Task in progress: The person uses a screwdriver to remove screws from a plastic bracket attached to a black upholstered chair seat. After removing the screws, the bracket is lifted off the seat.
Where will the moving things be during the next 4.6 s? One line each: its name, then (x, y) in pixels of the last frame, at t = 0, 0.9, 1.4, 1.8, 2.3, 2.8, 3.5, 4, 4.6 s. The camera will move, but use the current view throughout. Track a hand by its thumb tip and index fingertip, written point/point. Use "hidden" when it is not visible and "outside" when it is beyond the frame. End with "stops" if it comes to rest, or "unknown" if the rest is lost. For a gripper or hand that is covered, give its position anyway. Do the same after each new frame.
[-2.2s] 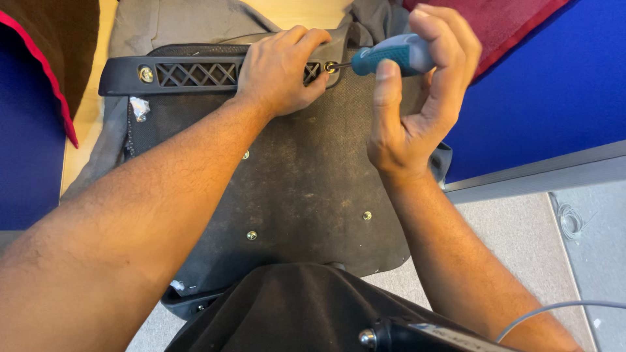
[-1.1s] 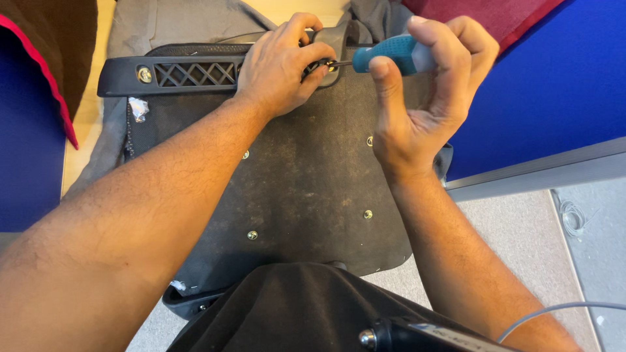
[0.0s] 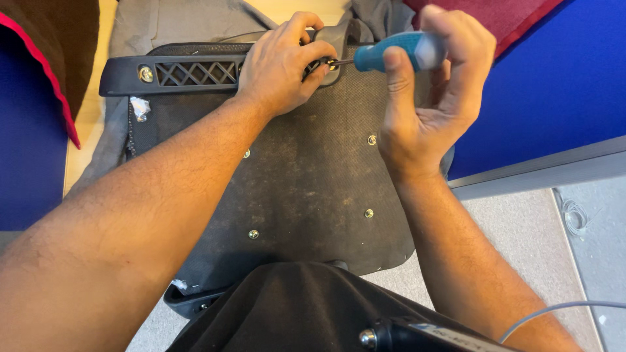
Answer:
teal and grey screwdriver: (381, 55) (386, 55) (378, 54) (376, 56) (388, 50) (378, 50) (389, 43) (377, 51) (390, 49)
right hand: (395, 57)/(431, 26) (397, 68)/(425, 26) (384, 63)/(421, 24) (378, 60)/(419, 23) (401, 57)/(436, 24) (388, 62)/(423, 20) (403, 51)/(444, 15) (386, 60)/(418, 20) (409, 52)/(438, 17)

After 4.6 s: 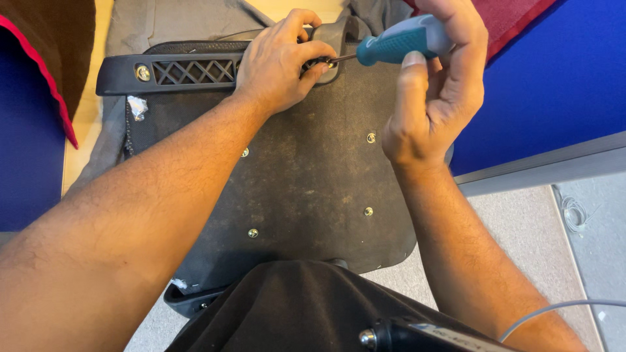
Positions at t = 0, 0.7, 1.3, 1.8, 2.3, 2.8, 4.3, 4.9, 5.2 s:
teal and grey screwdriver: (387, 47) (389, 48) (391, 50) (382, 51) (407, 63) (297, 56) (266, 31) (283, 18) (276, 3)
left hand: (324, 68)/(329, 57) (325, 68)/(329, 56) (325, 69)/(331, 55) (325, 70)/(328, 58) (315, 84)/(319, 24) (265, 87)/(239, 37) (271, 87)/(246, 41) (268, 83)/(248, 39) (272, 87)/(246, 38)
right hand: (406, 50)/(435, 14) (407, 56)/(440, 13) (418, 58)/(444, 13) (404, 51)/(441, 21) (433, 58)/(479, 27) (303, 69)/(351, 32) (259, 22)/outside outside outside

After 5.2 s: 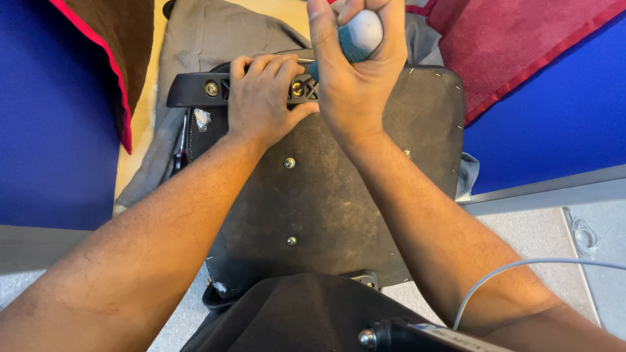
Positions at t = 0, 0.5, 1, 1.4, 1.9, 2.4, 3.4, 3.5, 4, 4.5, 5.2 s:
teal and grey screwdriver: (344, 45) (340, 70) (354, 55) (353, 61) (334, 70) (338, 61) (324, 79) (320, 77) (328, 83) (333, 69) (338, 69)
left hand: (318, 112)/(299, 69) (319, 110)/(298, 70) (312, 93)/(308, 83) (314, 93)/(306, 84) (305, 86)/(302, 80) (309, 88)/(300, 81) (313, 89)/(300, 84) (312, 89)/(300, 82) (312, 89)/(300, 89) (318, 101)/(299, 57) (319, 106)/(302, 61)
right hand: (312, 6)/(341, 29) (305, 54)/(321, 65) (326, 9)/(333, 40) (330, 23)/(338, 48) (295, 33)/(321, 55) (304, 49)/(328, 50) (346, 21)/(331, 67) (330, 35)/(322, 61) (338, 33)/(330, 81) (345, 70)/(377, 34) (345, 70)/(372, 33)

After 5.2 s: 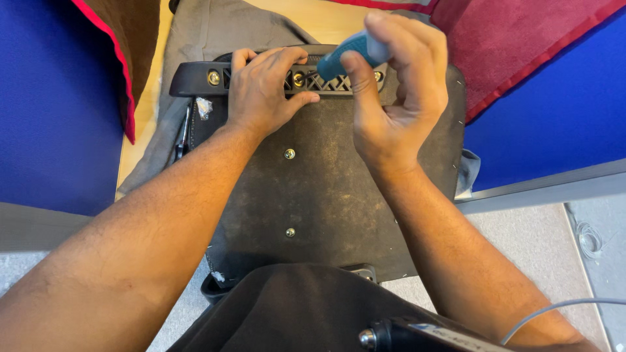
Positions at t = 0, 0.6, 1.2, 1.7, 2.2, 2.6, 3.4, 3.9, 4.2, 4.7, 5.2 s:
teal and grey screwdriver: (338, 61) (345, 53) (346, 53) (337, 49) (344, 50) (346, 48) (334, 53) (342, 52) (340, 51) (334, 49) (341, 47)
left hand: (318, 100)/(302, 54) (318, 100)/(301, 55) (318, 101)/(303, 58) (318, 103)/(303, 62) (318, 101)/(303, 60) (317, 98)/(298, 65) stops
right hand: (346, 62)/(374, 23) (364, 49)/(383, 13) (368, 49)/(385, 4) (335, 60)/(373, 12) (363, 44)/(396, 2) (366, 40)/(387, 6) (336, 59)/(364, 21) (360, 47)/(372, 7) (362, 47)/(376, 11) (345, 43)/(365, 1) (361, 40)/outside

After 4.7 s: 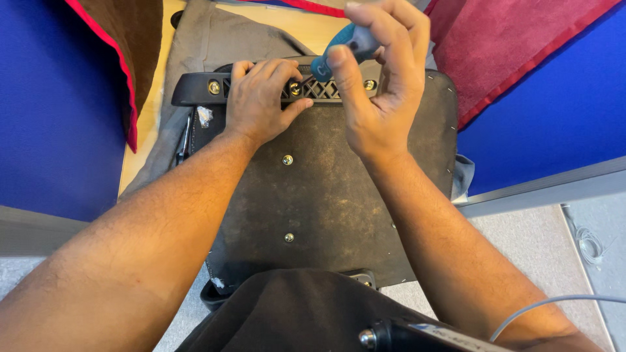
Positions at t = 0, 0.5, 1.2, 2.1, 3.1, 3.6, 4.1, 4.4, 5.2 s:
teal and grey screwdriver: (331, 59) (337, 57) (339, 65) (367, 145) (352, 164) stops
left hand: (311, 105)/(296, 75) (310, 103)/(295, 75) (308, 101)/(295, 76) (294, 90)/(291, 85) (300, 87)/(294, 80) (296, 87)/(295, 83) stops
right hand: (341, 54)/(359, 15) (356, 51)/(368, 10) (359, 67)/(372, 21) (365, 97)/(372, 65) (329, 128)/(340, 85) stops

